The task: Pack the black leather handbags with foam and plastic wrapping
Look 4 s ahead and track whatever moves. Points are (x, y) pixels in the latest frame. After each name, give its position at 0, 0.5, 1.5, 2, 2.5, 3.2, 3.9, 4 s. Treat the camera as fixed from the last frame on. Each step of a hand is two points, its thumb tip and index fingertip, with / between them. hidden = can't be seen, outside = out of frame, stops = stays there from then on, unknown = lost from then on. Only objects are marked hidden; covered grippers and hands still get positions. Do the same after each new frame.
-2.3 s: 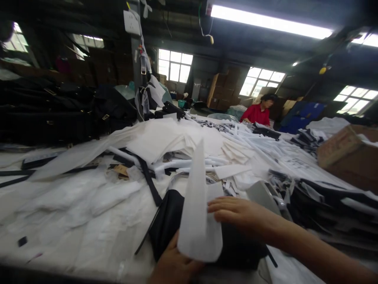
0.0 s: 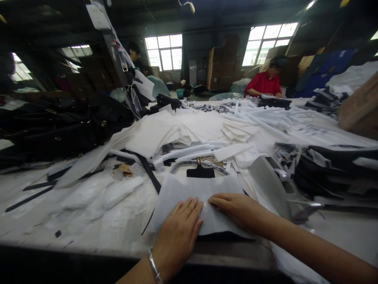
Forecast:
right hand: (218, 207)/(206, 203) (208, 227)/(202, 200) (214, 222)/(205, 207) (214, 218)/(205, 211) (214, 217)/(205, 210) stops

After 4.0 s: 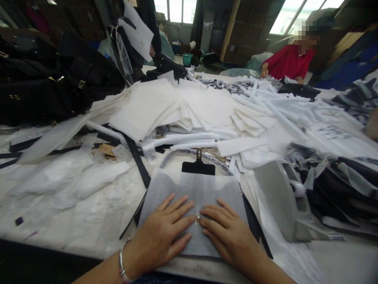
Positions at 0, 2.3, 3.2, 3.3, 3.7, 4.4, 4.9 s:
black leather handbag: (198, 217) (198, 217) (198, 217) (198, 217) (198, 217) (198, 217) (198, 205)
thin white foam sheet: (197, 214) (195, 191) (194, 202) (194, 203) (197, 215) (195, 222) (195, 222)
left hand: (186, 233)/(197, 218) (183, 174)/(183, 178) unknown
right hand: (208, 229)/(198, 222) (215, 180)/(209, 179) unknown

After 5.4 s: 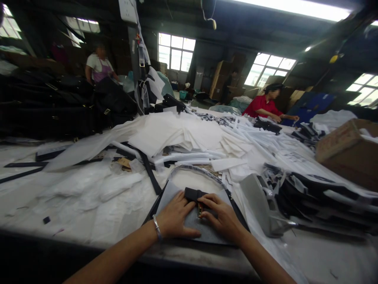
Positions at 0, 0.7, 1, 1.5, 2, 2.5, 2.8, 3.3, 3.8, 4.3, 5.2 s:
rectangular white foam strip: (226, 163) (226, 163) (226, 163) (226, 163) (226, 163) (226, 163) (226, 163) (226, 163) (224, 158) (198, 208) (207, 215)
left hand: (200, 238)/(201, 203) (200, 229)/(211, 223) (199, 228)/(210, 223) (200, 220)/(206, 221) (203, 222)/(203, 220) (201, 219)/(204, 216) (199, 229)/(205, 228) (196, 227)/(205, 225) unknown
right hand: (203, 213)/(198, 200) (205, 220)/(198, 206) (205, 220)/(199, 210) (202, 220)/(198, 214) (203, 222)/(199, 219) (204, 221)/(198, 212) (205, 221)/(200, 212) (204, 207)/(204, 207) (222, 161)/(221, 155) (207, 217)/(199, 202) (198, 225)/(192, 203)

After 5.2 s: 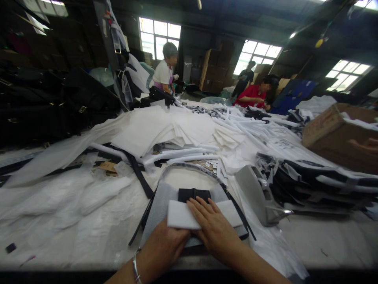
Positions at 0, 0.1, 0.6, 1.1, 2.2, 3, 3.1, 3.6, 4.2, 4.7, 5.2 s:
black leather handbag: (194, 216) (194, 216) (194, 216) (194, 216) (194, 216) (200, 222) stops
thin white foam sheet: (186, 219) (186, 219) (186, 219) (186, 219) (186, 219) (194, 211) (194, 211) (193, 216) (196, 221) stops
rectangular white foam strip: (204, 215) (201, 215) (198, 216) (197, 218) (200, 218) (204, 216) (204, 216) (200, 217) (200, 221) stops
white foam tube: (186, 159) (186, 159) (186, 159) (186, 159) (186, 159) (218, 271) (212, 256) hidden hidden hidden hidden
left hand: (186, 237)/(191, 239) (188, 241)/(190, 242) (186, 247)/(191, 241) (194, 225)/(201, 206) (192, 229)/(202, 219) (192, 234)/(207, 219) (193, 234)/(208, 220) (191, 248)/(206, 218) (197, 237)/(210, 222) (203, 234)/(216, 222) (196, 233)/(217, 223)
right hand: (194, 228)/(186, 204) (190, 229)/(184, 204) (186, 231)/(182, 206) (203, 217)/(193, 206) (196, 157)/(196, 152) (239, 274)/(227, 263) (228, 263)/(218, 253) (215, 260)/(205, 249) (226, 237)/(214, 225) (230, 242)/(221, 230) (260, 264)/(244, 250)

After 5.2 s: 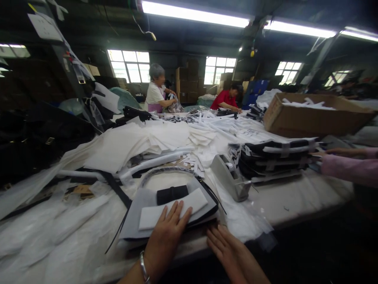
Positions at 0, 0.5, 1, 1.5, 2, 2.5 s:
black leather handbag: (173, 211) (169, 212) (167, 211) (165, 208) stops
thin white foam sheet: (169, 211) (163, 212) (159, 211) (158, 208) stops
rectangular white foam strip: (174, 210) (166, 211) (162, 208) (161, 206) stops
left hand: (173, 223)/(191, 209) (172, 228)/(183, 207) (160, 225)/(177, 202) (159, 225)/(175, 200) (160, 223)/(173, 197) (160, 223)/(172, 197)
right hand: (222, 227)/(214, 223) (208, 231)/(212, 228) (231, 223)/(224, 216) (232, 213)/(229, 217) (231, 207)/(229, 209) (236, 232)/(231, 216)

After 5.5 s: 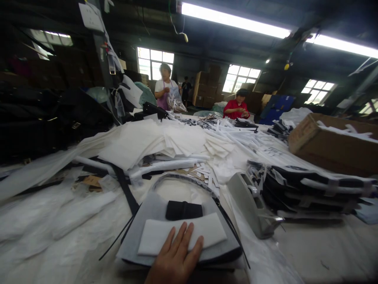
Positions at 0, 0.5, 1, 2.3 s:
left hand: (189, 252)/(202, 238) (194, 257)/(203, 242) (194, 257)/(203, 243) (204, 259)/(213, 244)

